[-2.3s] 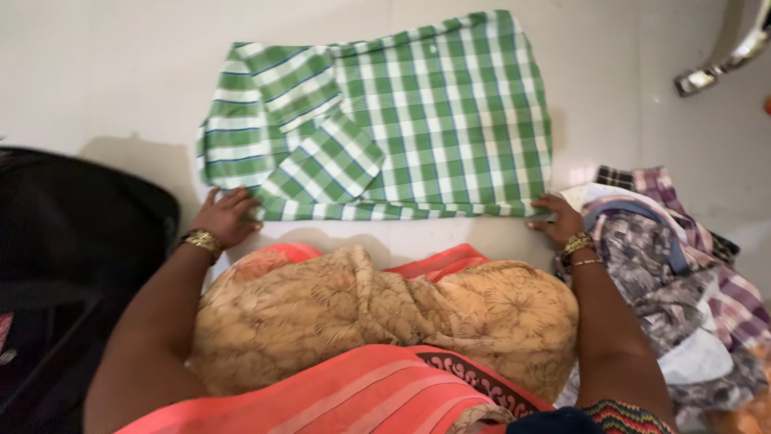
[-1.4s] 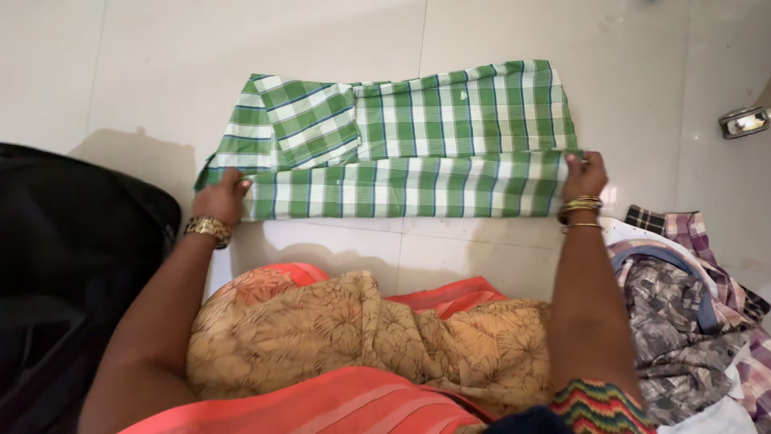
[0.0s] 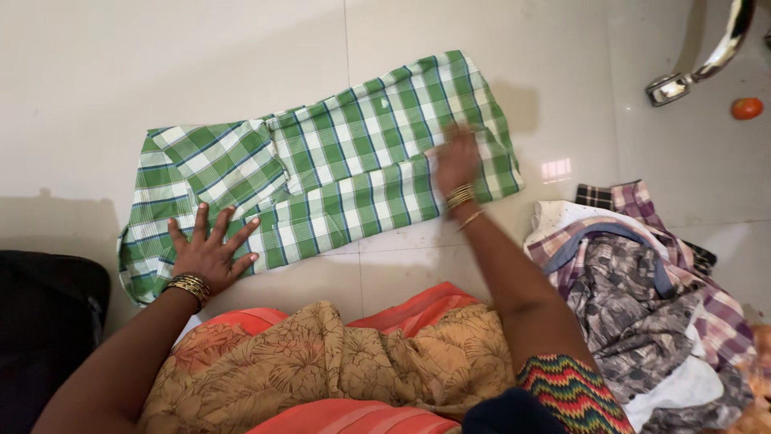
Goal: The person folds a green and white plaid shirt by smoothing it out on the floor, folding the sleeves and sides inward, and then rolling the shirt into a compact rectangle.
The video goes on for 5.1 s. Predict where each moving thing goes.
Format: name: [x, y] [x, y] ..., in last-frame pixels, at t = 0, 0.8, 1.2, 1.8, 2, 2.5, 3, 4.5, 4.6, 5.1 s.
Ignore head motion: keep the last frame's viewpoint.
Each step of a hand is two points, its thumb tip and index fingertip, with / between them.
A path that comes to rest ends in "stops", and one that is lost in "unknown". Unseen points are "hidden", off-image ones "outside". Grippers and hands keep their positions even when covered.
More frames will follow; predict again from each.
green and white plaid shirt: [328, 178] [322, 204] [315, 208] [324, 205] [321, 225] [333, 233] [333, 225] [333, 204] stops
left hand: [257, 256]/[257, 220] [261, 270]/[261, 232] [174, 179]/[174, 179] [183, 163]/[172, 157] [190, 235]/[208, 219] [287, 227]/[260, 194] [297, 231]/[259, 188] [291, 214]/[250, 171] [290, 213]/[252, 169] [340, 180]/[319, 147]
right hand: [441, 145]/[455, 121] [435, 193]/[442, 161] [486, 109]/[477, 112] [487, 103]/[479, 100] [504, 166]/[488, 165] [489, 175]/[479, 160] [486, 183]/[506, 166] [402, 183]/[411, 150] [400, 184]/[408, 151] [403, 172]/[419, 141]

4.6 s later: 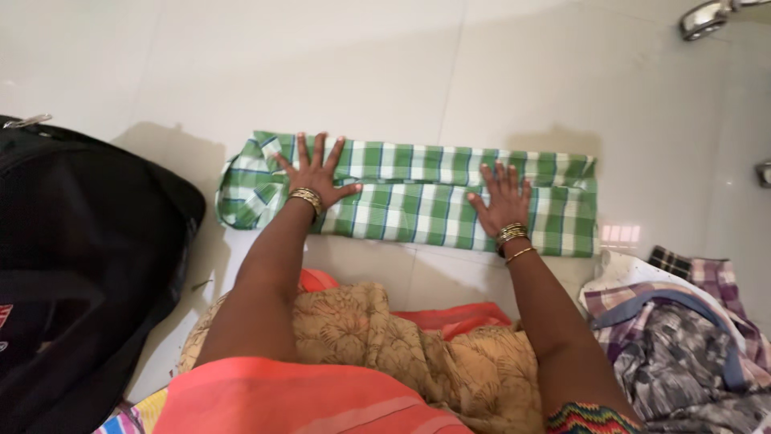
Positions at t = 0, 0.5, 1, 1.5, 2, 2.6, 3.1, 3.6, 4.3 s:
green and white plaid shirt: [407, 194] [407, 194] [407, 194] [408, 188] [403, 183] [395, 172] stops
left hand: [361, 188]/[339, 139] [415, 170]/[404, 135] [347, 168]/[332, 131] [262, 127]/[251, 142] [278, 140]/[265, 139] [402, 184]/[394, 148] [396, 184]/[382, 145] [393, 184]/[377, 145] [357, 157]/[334, 117]
right hand: [469, 192]/[486, 163] [476, 181]/[500, 156] [475, 181]/[499, 157] [475, 183]/[499, 161] [478, 182]/[500, 157] [477, 176]/[502, 152] [477, 162]/[514, 148] [469, 156]/[491, 131] [481, 159]/[502, 136]

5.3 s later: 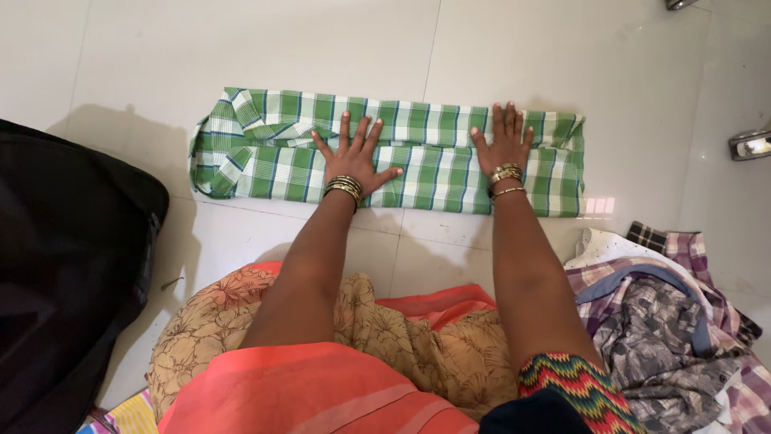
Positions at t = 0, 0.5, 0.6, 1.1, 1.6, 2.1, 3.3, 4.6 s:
left hand: [401, 173]/[378, 123] [393, 166]/[373, 122] [392, 163]/[373, 121] [339, 157]/[315, 119] [308, 159]/[279, 126] [329, 149]/[304, 125] [334, 156]/[305, 124] [379, 153]/[363, 120]
right hand: [474, 128]/[498, 104] [406, 160]/[433, 132] [430, 161]/[460, 135] [468, 164]/[500, 145] [469, 172]/[500, 153] [472, 194]/[499, 173] [463, 154]/[480, 130] [531, 152]/[553, 131]

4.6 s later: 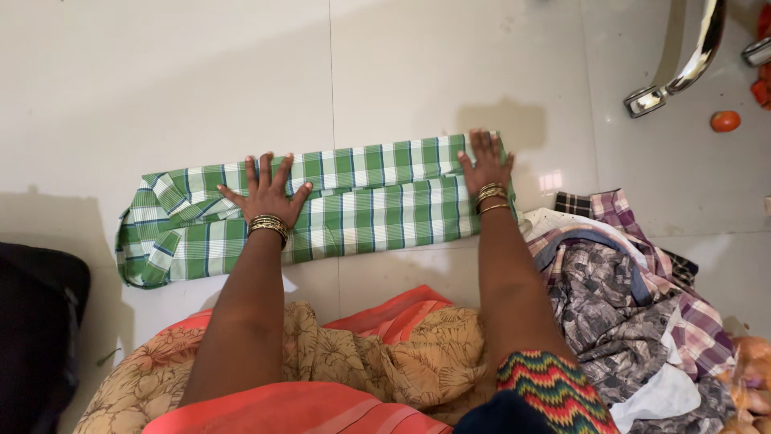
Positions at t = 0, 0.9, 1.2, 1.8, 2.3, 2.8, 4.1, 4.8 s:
green and white plaid shirt: [323, 205] [310, 196] stops
left hand: [311, 186]/[289, 158] [300, 176]/[277, 149] [299, 173]/[275, 145] [300, 175]/[275, 147] [296, 183]/[274, 156] [295, 183]/[273, 156] [280, 184]/[267, 156] [303, 195]/[277, 159]
right hand: [457, 154]/[472, 130] [478, 167]/[484, 162] [449, 154]/[437, 140] [467, 159]/[466, 151] [458, 154]/[475, 149] [456, 155]/[464, 156] [386, 169]/[400, 142] [389, 171]/[401, 142]

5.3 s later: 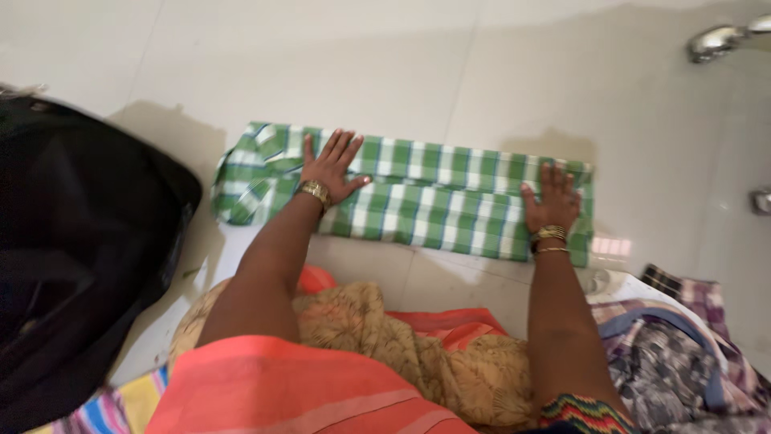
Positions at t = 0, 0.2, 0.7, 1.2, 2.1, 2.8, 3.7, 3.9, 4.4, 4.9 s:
green and white plaid shirt: [405, 193] [405, 193] [405, 193] [405, 193] [362, 176] [391, 155] [430, 180] [445, 180] [443, 202] [424, 223]
left hand: [369, 176]/[360, 136] [340, 172]/[319, 121] [328, 168]/[295, 109] [322, 158]/[291, 110] [333, 161]/[302, 113] [355, 153]/[309, 113] [352, 184]/[353, 164] [374, 155]/[385, 167] [412, 230]/[396, 220] [391, 201]/[378, 191]
right hand: [525, 186]/[547, 163] [530, 188]/[554, 166] [539, 187]/[564, 162] [656, 188]/[640, 210] [481, 174]/[487, 154] [467, 135]/[504, 100] [418, 233]/[416, 227] [481, 212]/[481, 207] [468, 232]/[482, 219] [466, 216]/[471, 205]

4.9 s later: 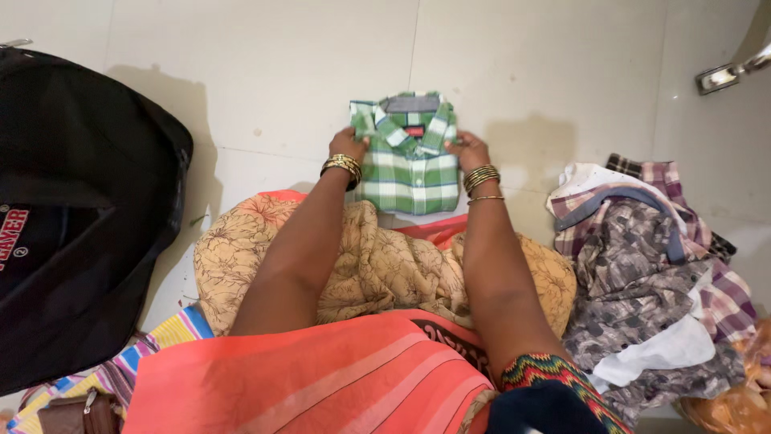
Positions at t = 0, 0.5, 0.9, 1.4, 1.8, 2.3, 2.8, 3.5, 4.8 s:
green and white plaid shirt: [405, 154] [403, 137] [402, 137] [399, 138] [392, 137] [392, 137] [392, 137] [408, 145] [429, 160]
left hand: [368, 138]/[354, 131] [362, 121]/[356, 113] [363, 113]/[353, 108] [425, 170]/[392, 135] [416, 187]/[387, 140] [417, 182]/[392, 138] [420, 183]/[390, 140] [385, 176]/[351, 170] [396, 164]/[400, 144]
right hand: [446, 143]/[449, 133] [443, 130]/[451, 117] [443, 135]/[457, 120] [440, 149]/[442, 136] [402, 139]/[435, 119] [377, 139]/[398, 104] [350, 95]/[347, 103] [447, 180]/[464, 169] [456, 171]/[467, 160]

